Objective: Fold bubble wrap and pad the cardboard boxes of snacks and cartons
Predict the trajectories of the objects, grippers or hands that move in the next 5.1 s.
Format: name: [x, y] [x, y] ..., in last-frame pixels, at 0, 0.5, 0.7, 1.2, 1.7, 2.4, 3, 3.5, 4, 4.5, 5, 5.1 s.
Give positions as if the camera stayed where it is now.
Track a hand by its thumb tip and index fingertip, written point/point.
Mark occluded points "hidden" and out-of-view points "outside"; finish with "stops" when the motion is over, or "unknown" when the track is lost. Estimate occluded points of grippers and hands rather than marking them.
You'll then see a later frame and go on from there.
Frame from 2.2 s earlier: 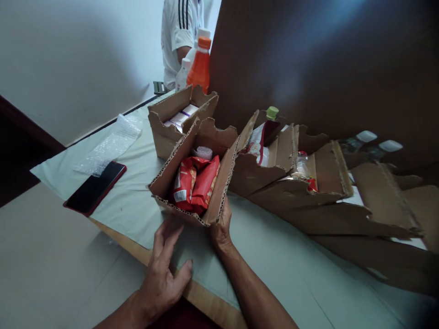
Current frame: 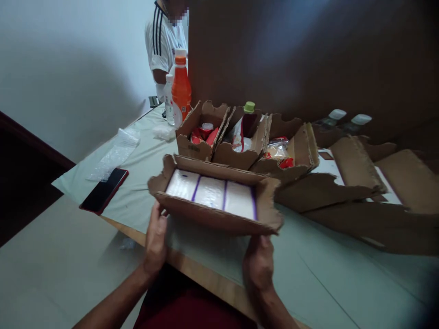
cardboard box of white and purple cartons: [214, 196] [253, 194] [252, 194] [252, 188] [246, 191] stops
long bubble wrap strip: [113, 155] [113, 155] [113, 155] [113, 155] [122, 147] [168, 192] [238, 260] [244, 252] [235, 245] [278, 280] [239, 254] [233, 249]
left hand: [161, 213]/[164, 195] [190, 177]/[192, 168] [198, 175]/[200, 169] [200, 190]/[201, 177] [121, 163]/[115, 158] unknown
right hand: [259, 228]/[253, 207] [289, 225]/[277, 211] [288, 225]/[275, 209] [285, 228]/[270, 210] [263, 239]/[263, 233] [198, 323]/[196, 244] [279, 259]/[275, 249] [210, 253]/[204, 238] [283, 262]/[286, 259] [337, 304]/[347, 280] [265, 268]/[259, 255] [255, 264]/[251, 253]

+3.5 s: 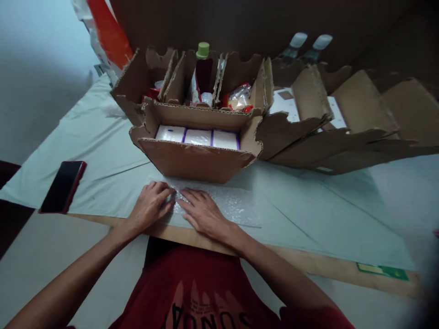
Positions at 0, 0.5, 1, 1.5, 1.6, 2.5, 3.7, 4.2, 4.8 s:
long bubble wrap strip: [216, 206] [209, 202] [243, 221] [209, 208] [205, 206] [199, 205] [205, 122] [203, 138] [184, 170]
left hand: [171, 199]/[177, 193] [169, 198]/[174, 193] [229, 238]/[234, 226] [190, 203]/[191, 190] [185, 202]/[185, 186] [184, 202]/[188, 196] [159, 122]/[158, 126] unknown
right hand: [187, 214]/[180, 203] [253, 204]/[256, 201] [289, 223]/[301, 204] [231, 213]/[226, 204] [225, 212]/[221, 204] [211, 213]/[205, 207] [250, 122]/[252, 125] [231, 139]/[243, 135] [276, 153]/[269, 144]

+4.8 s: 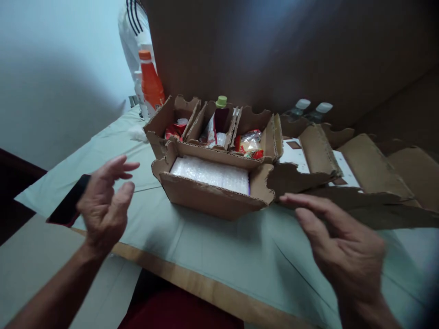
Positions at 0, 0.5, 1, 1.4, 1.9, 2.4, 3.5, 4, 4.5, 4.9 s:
cardboard box of white and purple cartons: [211, 181] [206, 207] [191, 202] [184, 209] [227, 230] [273, 226] [110, 152] [140, 128] stops
small crumpled bubble wrap: [137, 134] [137, 134] [137, 134] [137, 134] [137, 134] [137, 134] hidden hidden hidden [117, 144]
left hand: [146, 182]/[138, 155] [171, 234]/[160, 213] [156, 235]/[138, 211] [151, 244]/[136, 228] [173, 259]/[157, 215] [210, 240]/[185, 191] [133, 196]/[95, 178] [128, 154]/[120, 139] unknown
right hand: [283, 205]/[276, 194] [228, 232]/[231, 216] [215, 234]/[221, 215] [207, 237]/[214, 216] [251, 267]/[255, 238] unknown

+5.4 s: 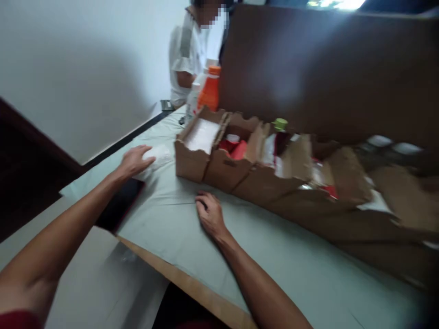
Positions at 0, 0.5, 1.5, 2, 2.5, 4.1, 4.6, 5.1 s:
short bubble wrap sheet: hidden hidden hidden hidden outside [294, 255] [271, 251] [271, 251]
folded bubble wrap sheet: hidden hidden hidden hidden hidden hidden [265, 258] [251, 269]
left hand: [153, 160]/[151, 152] [242, 243]/[233, 226] [235, 253]/[227, 236] [234, 252]/[228, 236] [237, 251]/[232, 234] [270, 235]/[250, 220] [247, 244]/[231, 225] [241, 249]/[231, 239]

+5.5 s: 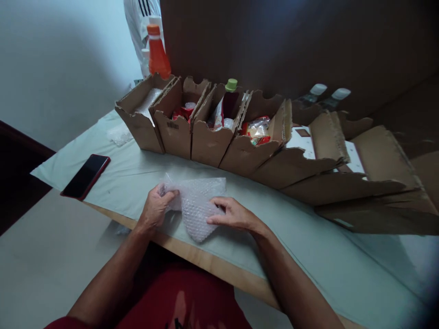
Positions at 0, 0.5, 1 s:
folded bubble wrap sheet: [198, 214] [189, 207] [192, 203]
left hand: [180, 191]/[176, 188] [165, 195]/[161, 184] unknown
right hand: [205, 219]/[208, 212] [209, 211]/[215, 201] [215, 195]/[212, 176]

